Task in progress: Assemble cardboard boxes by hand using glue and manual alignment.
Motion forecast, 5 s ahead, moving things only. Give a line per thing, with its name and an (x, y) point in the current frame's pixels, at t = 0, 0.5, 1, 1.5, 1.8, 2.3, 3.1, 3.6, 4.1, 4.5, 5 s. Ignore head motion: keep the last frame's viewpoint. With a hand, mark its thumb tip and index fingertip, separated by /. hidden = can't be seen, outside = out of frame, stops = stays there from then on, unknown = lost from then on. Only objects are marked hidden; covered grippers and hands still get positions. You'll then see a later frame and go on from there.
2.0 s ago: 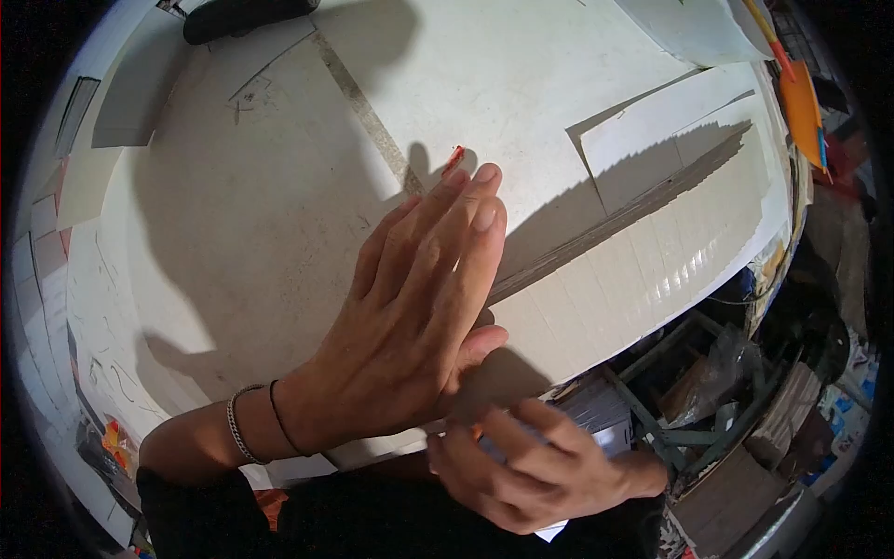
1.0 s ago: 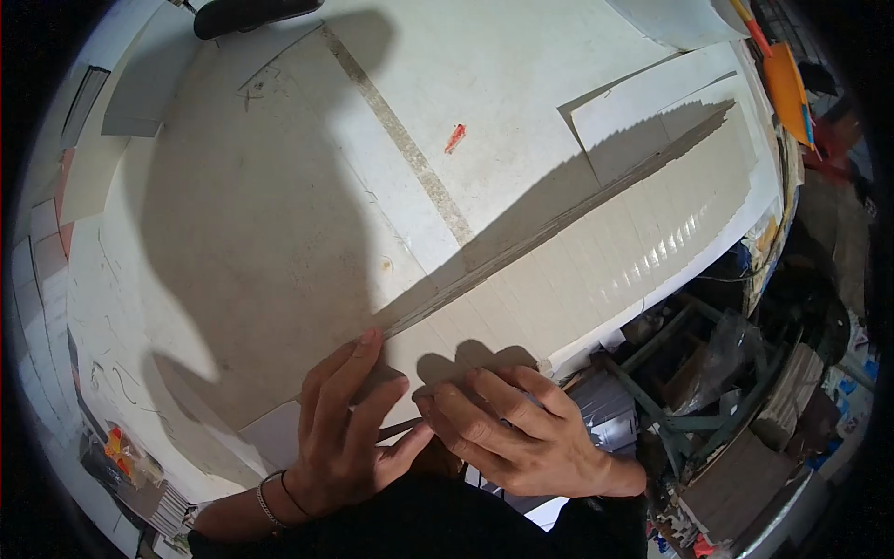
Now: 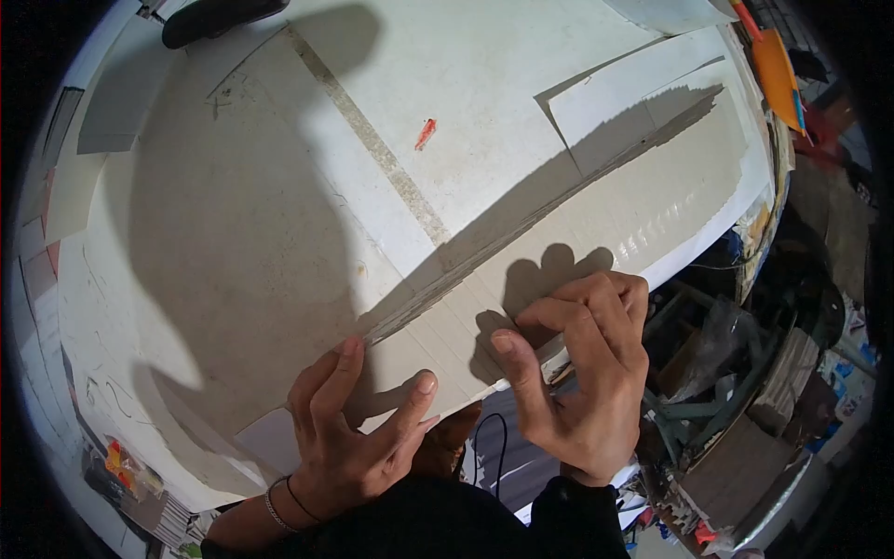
left hand: (417, 417)/(430, 382) (409, 420)/(422, 384) (417, 419)/(429, 379) (430, 421)/(429, 377) (433, 421)/(432, 377) (433, 420)/(429, 374) (436, 419)/(431, 376) (440, 423)/(434, 375) (438, 420)/(437, 374) (445, 426)/(438, 376) (444, 426)/(435, 376)
right hand: (501, 342)/(525, 324) (497, 327)/(517, 316) (501, 320)/(518, 311) (522, 338)/(510, 316) (522, 344)/(504, 317) (524, 346)/(502, 318) (509, 361)/(488, 326) (510, 370)/(483, 331) (513, 368)/(495, 332) (500, 369)/(489, 346) (507, 381)/(479, 346)

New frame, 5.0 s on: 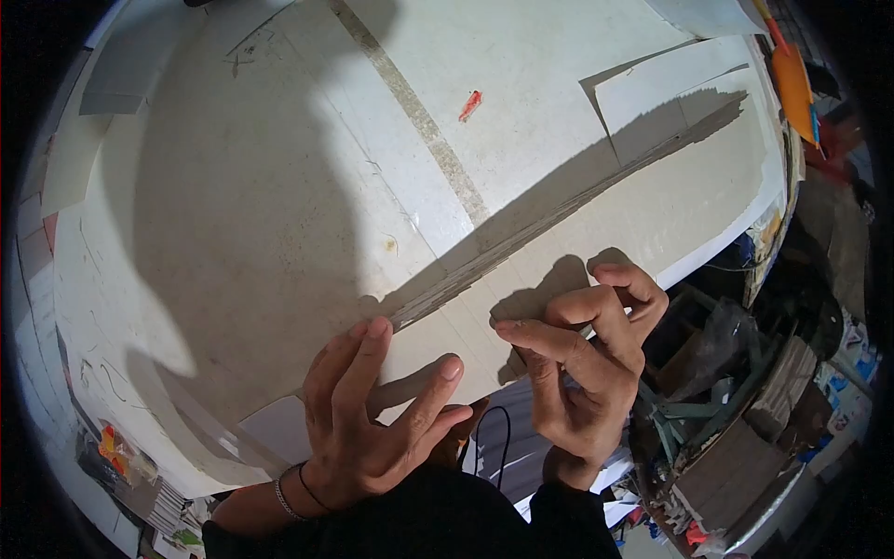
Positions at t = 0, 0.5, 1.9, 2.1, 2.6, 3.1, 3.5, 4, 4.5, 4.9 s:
stack of long cardboard strips: (564, 264) (560, 264) (561, 266) (558, 266) (563, 257) (564, 254) (560, 248) (574, 231) (633, 229) (636, 209)
left hand: (459, 417)/(457, 365) (453, 410)/(458, 362) (450, 412)/(428, 356) (446, 407)/(431, 353) (440, 407)/(423, 355) (439, 403)/(426, 353) (430, 397)/(423, 353) (415, 409)/(418, 358) (588, 118)/(548, 126) (592, 144)/(555, 141)
right hand: (529, 372)/(506, 334) (520, 378)/(501, 348) (488, 383)/(465, 346) (494, 378)/(479, 348) (462, 412)/(452, 373) (462, 407)/(450, 366) (457, 406)/(446, 375) (438, 419)/(430, 378) (442, 404)/(428, 360) (606, 327)/(581, 284)

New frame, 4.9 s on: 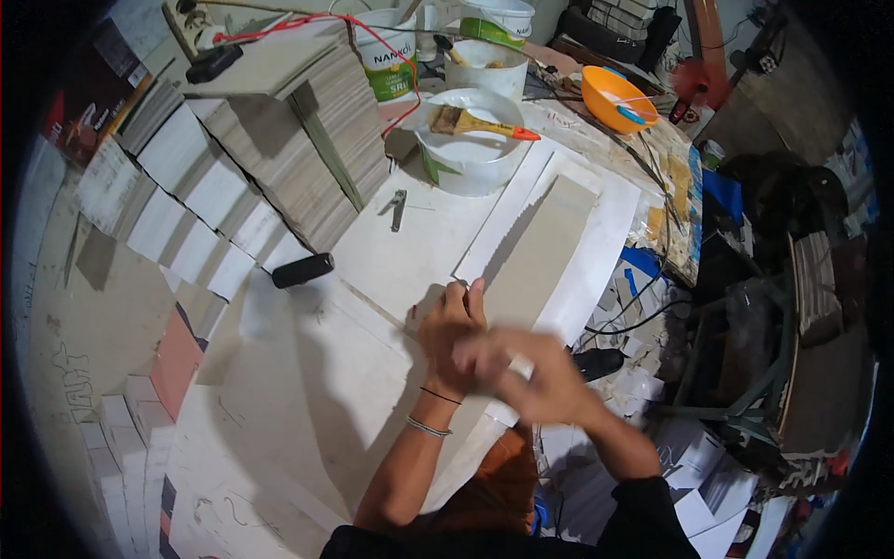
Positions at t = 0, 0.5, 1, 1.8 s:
glue brush with orange-tipped handle: (479, 124) (483, 123) (511, 64) (514, 98)
right hand: (496, 360)/(469, 349) (483, 99)/(471, 101) (495, 68)/(505, 75) (503, 108)/(522, 110)

